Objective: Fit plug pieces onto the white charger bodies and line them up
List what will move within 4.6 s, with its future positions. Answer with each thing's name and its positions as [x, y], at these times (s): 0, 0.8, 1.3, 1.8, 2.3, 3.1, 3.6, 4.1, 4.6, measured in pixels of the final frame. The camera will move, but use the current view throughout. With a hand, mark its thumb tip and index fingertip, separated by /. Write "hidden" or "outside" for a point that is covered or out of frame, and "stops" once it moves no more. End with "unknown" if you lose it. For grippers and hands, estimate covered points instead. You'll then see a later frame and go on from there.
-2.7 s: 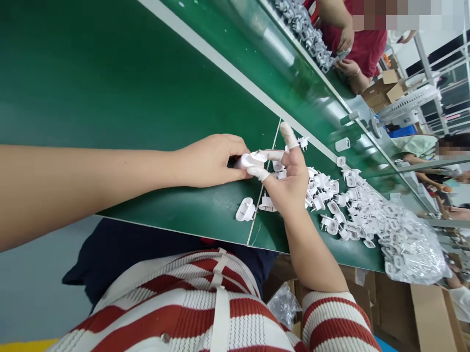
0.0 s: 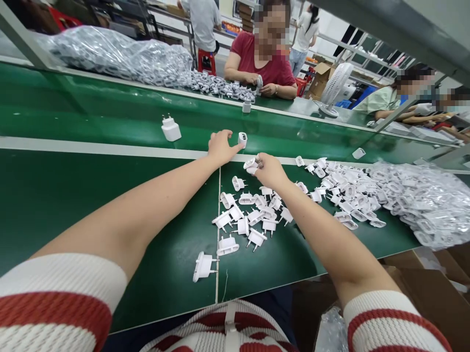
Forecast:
white charger body: [242, 140] [177, 207] [166, 222] [167, 218] [168, 217] [166, 219] [148, 217] [150, 219] [148, 208]
white two-pin plug piece: [251, 165] [226, 187] [204, 202] [167, 215] [158, 218] [155, 220] [130, 203] [133, 205] [136, 231]
left hand: [244, 142]/[232, 137] [191, 199]/[199, 190] [190, 216]/[198, 202] [188, 221]/[193, 215] [185, 219]/[193, 214] [190, 222]/[195, 213] [170, 211]/[190, 208] [166, 201]/[191, 205] [165, 221]/[169, 200]
right hand: [252, 172]/[251, 167] [225, 193]/[227, 181] [213, 198]/[208, 187] [193, 210]/[183, 209] [189, 209]/[180, 207] [192, 208]/[180, 197] [179, 221]/[180, 190] [188, 220]/[172, 204] [190, 215]/[185, 195]

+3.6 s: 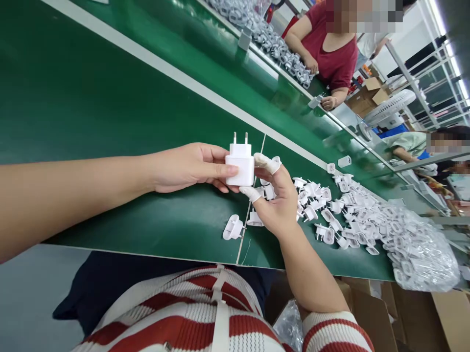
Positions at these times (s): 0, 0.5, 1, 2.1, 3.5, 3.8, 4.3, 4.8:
white charger body: [240, 171] [241, 174] [245, 163] [245, 163] [268, 86] [263, 82] stops
white two-pin plug piece: [240, 151] [244, 155] [247, 184] [248, 184] [267, 73] [261, 66] stops
white charger body: [344, 161] [344, 161] [344, 161] [344, 161] [344, 161] [344, 161] [344, 141] [297, 188]
white two-pin plug piece: [279, 170] [279, 170] [279, 170] [279, 170] [280, 168] [277, 173] [307, 169] [286, 187]
left hand: [246, 172]/[246, 175] [233, 158]/[248, 172] [231, 179]/[245, 160] [231, 188]/[246, 148] [250, 86]/[234, 85] [286, 127]/[285, 95] [283, 130]/[283, 123] [259, 165]/[253, 166]
right hand: [242, 185]/[253, 154] [250, 187]/[250, 166] [252, 183]/[257, 162] [256, 184]/[259, 164] [278, 179]/[276, 161] [271, 182]/[262, 172] [310, 153]/[301, 157] [292, 155]/[269, 174]

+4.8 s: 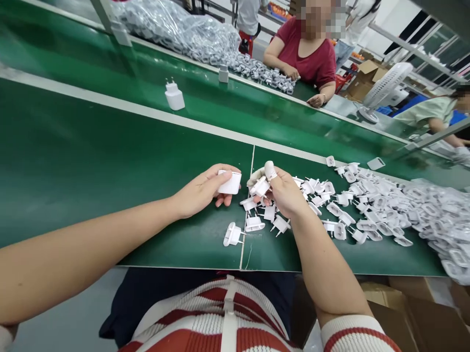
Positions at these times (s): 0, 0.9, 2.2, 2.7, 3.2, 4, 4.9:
white charger body: [230, 182] [228, 186] [224, 189] [222, 190] [222, 188] [225, 182] [215, 175]
white two-pin plug piece: [261, 186] [240, 179] [236, 186] [235, 186] [235, 184] [231, 165] [227, 185]
left hand: [237, 172]/[240, 175] [239, 198]/[241, 183] [238, 194]/[238, 188] [237, 194]/[234, 192] [237, 194]/[236, 192] [238, 185]/[242, 186] [227, 193]/[231, 149]
right hand: [263, 157]/[254, 178] [243, 181]/[245, 170] [247, 186]/[239, 182] [242, 184]/[237, 187] [234, 185]/[229, 173] [230, 197]/[234, 165] [234, 192]/[242, 166]

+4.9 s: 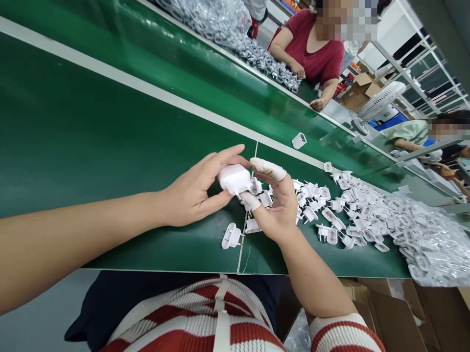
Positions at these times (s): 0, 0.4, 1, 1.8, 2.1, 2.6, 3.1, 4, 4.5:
white charger body: [234, 177] [234, 187] [235, 201] [234, 205] [240, 189] [208, 92] [196, 85] stops
white two-pin plug piece: [238, 186] [239, 202] [241, 217] [236, 220] [247, 190] [209, 82] [195, 71] [195, 71] hidden
white charger body: [299, 141] [299, 141] [299, 141] [299, 141] [299, 141] [299, 141] [257, 106] [236, 190] [234, 190]
white two-pin plug piece: hidden hidden hidden hidden hidden [265, 177] [261, 187] [256, 175] [240, 184]
left hand: [234, 194]/[247, 147] [236, 201]/[260, 168] [231, 220]/[262, 192] [225, 214]/[258, 192] [242, 205]/[253, 178] [220, 90]/[202, 86] [252, 120]/[232, 92] [242, 201]/[237, 185] [240, 199]/[238, 191]
right hand: [243, 194]/[256, 166] [247, 192]/[242, 161] [242, 205]/[236, 175] [242, 200]/[235, 178] [255, 169]/[242, 181] [268, 196]/[254, 183] [260, 189]/[261, 185] [257, 178]/[259, 169] [248, 187]/[246, 171]

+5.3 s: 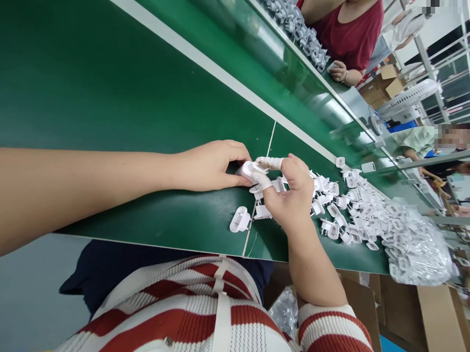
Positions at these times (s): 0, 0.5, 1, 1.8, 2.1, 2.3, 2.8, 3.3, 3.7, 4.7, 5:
white charger body: [246, 173] [243, 172] [264, 167] [275, 180] [282, 179] [290, 175] [285, 174] [287, 177] [288, 171] [239, 126] [246, 110]
white two-pin plug piece: [252, 170] [249, 171] [266, 149] [272, 153] [278, 151] [280, 147] [280, 148] [283, 150] [283, 153] [232, 105] [243, 91]
left hand: [255, 183]/[249, 175] [254, 183]/[249, 173] [262, 175]/[258, 165] [256, 157]/[268, 180] [261, 160]/[274, 176] [259, 147]/[278, 169] [254, 151]/[280, 172] [257, 152]/[280, 175] [259, 167]/[269, 168] [229, 114]/[242, 118] [250, 117]/[244, 106]
right hand: [261, 173]/[259, 167] [262, 176]/[261, 170] [254, 177]/[286, 134] [253, 187]/[266, 160] [261, 182]/[270, 162] [255, 182]/[276, 156] [245, 190]/[274, 157] [248, 188]/[275, 158] [253, 185]/[281, 157] [294, 165]/[298, 153] [273, 195]/[261, 188]

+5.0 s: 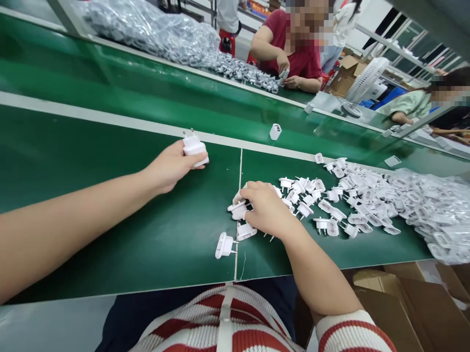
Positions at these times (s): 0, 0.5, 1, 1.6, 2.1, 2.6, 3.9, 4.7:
white charger body: [197, 154] [174, 113] [174, 113] [174, 113] [174, 113] hidden hidden hidden
white two-pin plug piece: [192, 142] [169, 102] [169, 102] [169, 102] hidden hidden hidden hidden
white charger body: [275, 131] [275, 131] [256, 125] [223, 198] [220, 200] [215, 200] stops
white two-pin plug piece: [238, 206] [245, 183] [258, 170] [237, 183] [222, 188] [213, 198] stops
left hand: [209, 155]/[204, 148] [213, 117]/[187, 91] [258, 133]/[257, 125] [233, 209]/[232, 186] [226, 209]/[229, 194] [224, 208]/[227, 198] [223, 207]/[228, 197] [224, 207]/[225, 200]
right hand: [251, 210]/[237, 208] [241, 190]/[247, 172] [248, 174]/[262, 162] [234, 182]/[238, 163] [227, 188]/[233, 167] [222, 199]/[215, 187] [222, 200]/[216, 188] [220, 196]/[218, 191]

